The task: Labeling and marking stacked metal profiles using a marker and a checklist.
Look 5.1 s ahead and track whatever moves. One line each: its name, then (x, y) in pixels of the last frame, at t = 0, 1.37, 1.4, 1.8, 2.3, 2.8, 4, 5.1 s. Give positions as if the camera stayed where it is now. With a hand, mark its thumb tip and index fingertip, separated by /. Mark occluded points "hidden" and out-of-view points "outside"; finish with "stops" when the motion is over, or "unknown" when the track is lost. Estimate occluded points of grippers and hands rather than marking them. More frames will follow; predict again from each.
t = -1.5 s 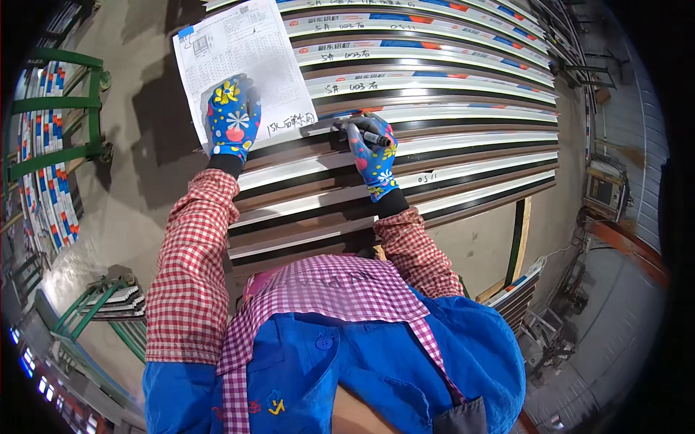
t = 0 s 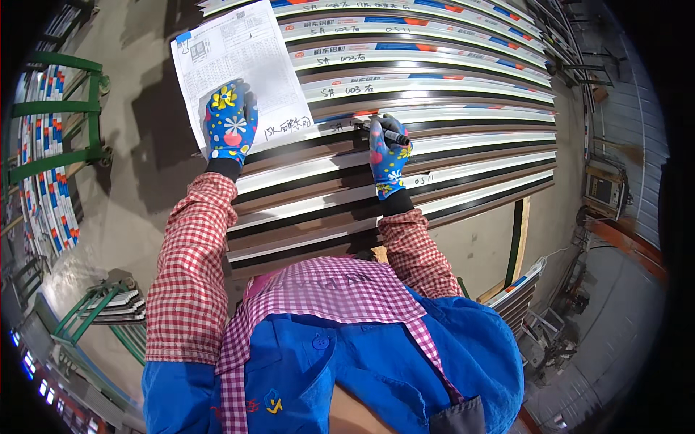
black marker pen: (389, 135) (403, 129) (403, 130) (405, 131) (387, 169) (373, 180) (389, 176) (397, 170)
right hand: (371, 123)/(371, 126) (393, 118)/(392, 122) (392, 119)/(391, 122) (394, 119)/(393, 118) (376, 156)/(374, 156) (357, 168)/(358, 166) (372, 164)/(372, 163) (383, 159)/(385, 157)

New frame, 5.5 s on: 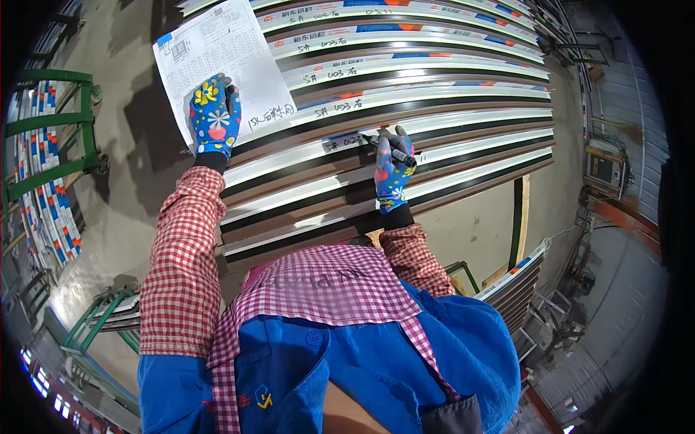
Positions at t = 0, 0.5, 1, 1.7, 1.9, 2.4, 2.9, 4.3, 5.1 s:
black marker pen: (395, 153) (398, 150) (407, 158) (355, 195) (358, 198) (364, 192) (368, 189) (392, 184) (402, 182)
right hand: (378, 142)/(379, 141) (386, 139)/(385, 139) (391, 148)/(388, 146) (338, 193)/(340, 185) (338, 193)/(342, 184) (348, 184)/(351, 181) (353, 182)/(354, 180) (378, 175)/(379, 174) (390, 170)/(390, 176)

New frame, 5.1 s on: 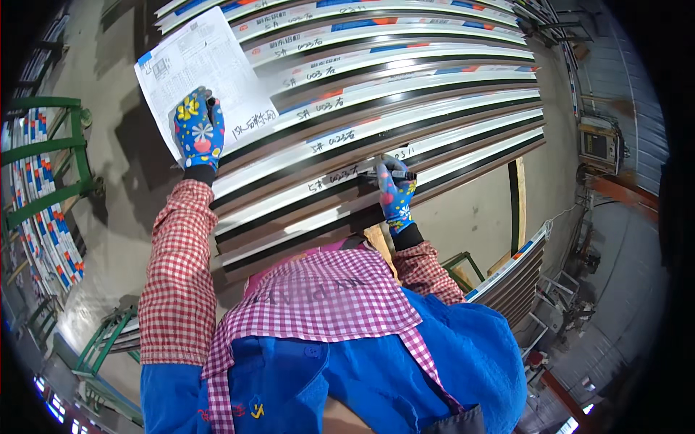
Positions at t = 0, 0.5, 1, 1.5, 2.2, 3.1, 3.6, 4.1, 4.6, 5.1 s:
black marker pen: (392, 175) (390, 202) (354, 226) (357, 223) (365, 221) (379, 212) (382, 212) (392, 206) stops
right hand: (379, 164)/(379, 170) (370, 192)/(369, 189) (340, 225)/(338, 214) (344, 221)/(341, 211) (351, 218)/(349, 213) (367, 208)/(365, 206) (372, 206)/(370, 202) (379, 200)/(376, 198) (381, 199)/(379, 199) (387, 197)/(387, 194)

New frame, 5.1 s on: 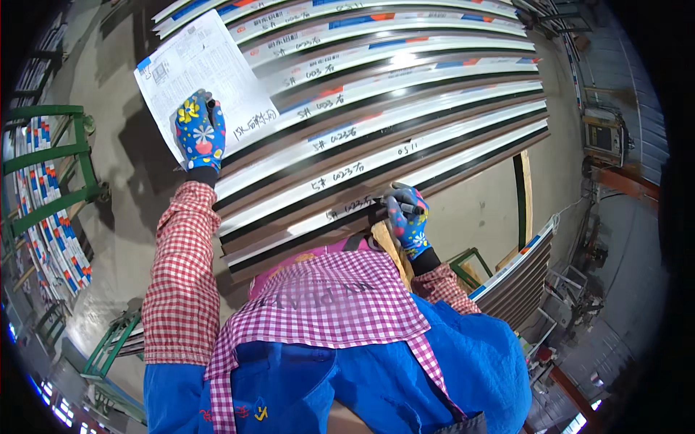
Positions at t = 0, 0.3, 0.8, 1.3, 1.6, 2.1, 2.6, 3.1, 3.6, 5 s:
black marker pen: (401, 205) (427, 153) (376, 12) (362, 7) (353, 7) (355, 5) (382, 24) (362, 33) (366, 33) (379, 67)
right hand: (391, 197)/(391, 194) (413, 142)/(406, 137) (363, 12)/(360, 8) (336, 8)/(340, 8) (336, 4)/(342, 8) (340, 1)/(343, 10) (373, 15)/(367, 16) (346, 29)/(349, 36) (353, 29)/(353, 31) (362, 61)/(365, 61)

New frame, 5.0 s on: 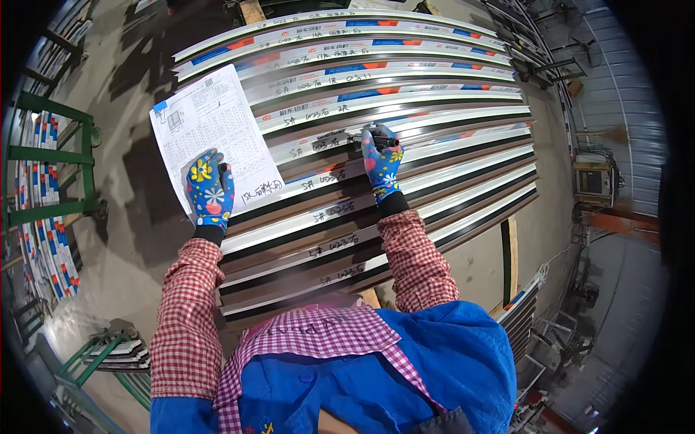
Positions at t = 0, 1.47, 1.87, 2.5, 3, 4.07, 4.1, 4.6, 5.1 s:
black marker pen: (379, 141) (402, 167) (385, 179) (389, 177) (393, 176) (397, 208) (396, 208) (398, 204) (401, 203)
right hand: (365, 134)/(367, 134) (391, 156)/(391, 150) (371, 169)/(374, 168) (379, 166)/(378, 166) (383, 165)/(381, 168) (384, 198)/(385, 196) (383, 198)/(384, 197) (386, 194)/(387, 193) (390, 193)/(388, 192)

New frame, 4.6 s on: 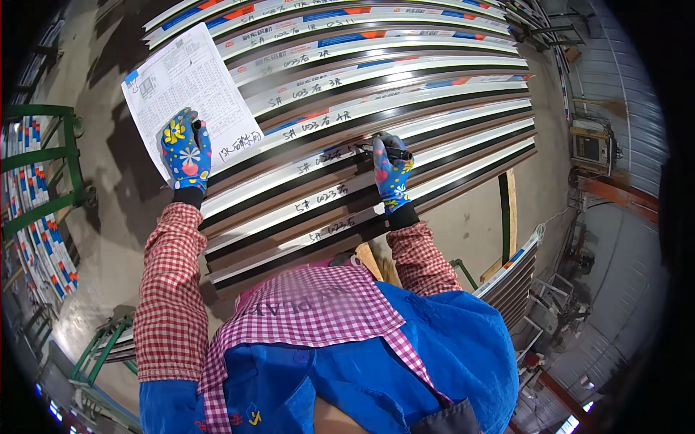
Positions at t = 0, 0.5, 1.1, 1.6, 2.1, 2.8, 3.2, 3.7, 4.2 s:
black marker pen: (389, 152) (392, 151) (398, 186) (392, 186) (396, 185) (402, 185) (400, 215) (404, 211) (407, 212)
right hand: (375, 141)/(376, 141) (379, 140)/(377, 140) (386, 175)/(384, 175) (380, 178)/(379, 178) (384, 176)/(383, 176) (392, 175)/(389, 176) (389, 206)/(386, 208) (393, 202)/(392, 205) (397, 203)/(394, 206)

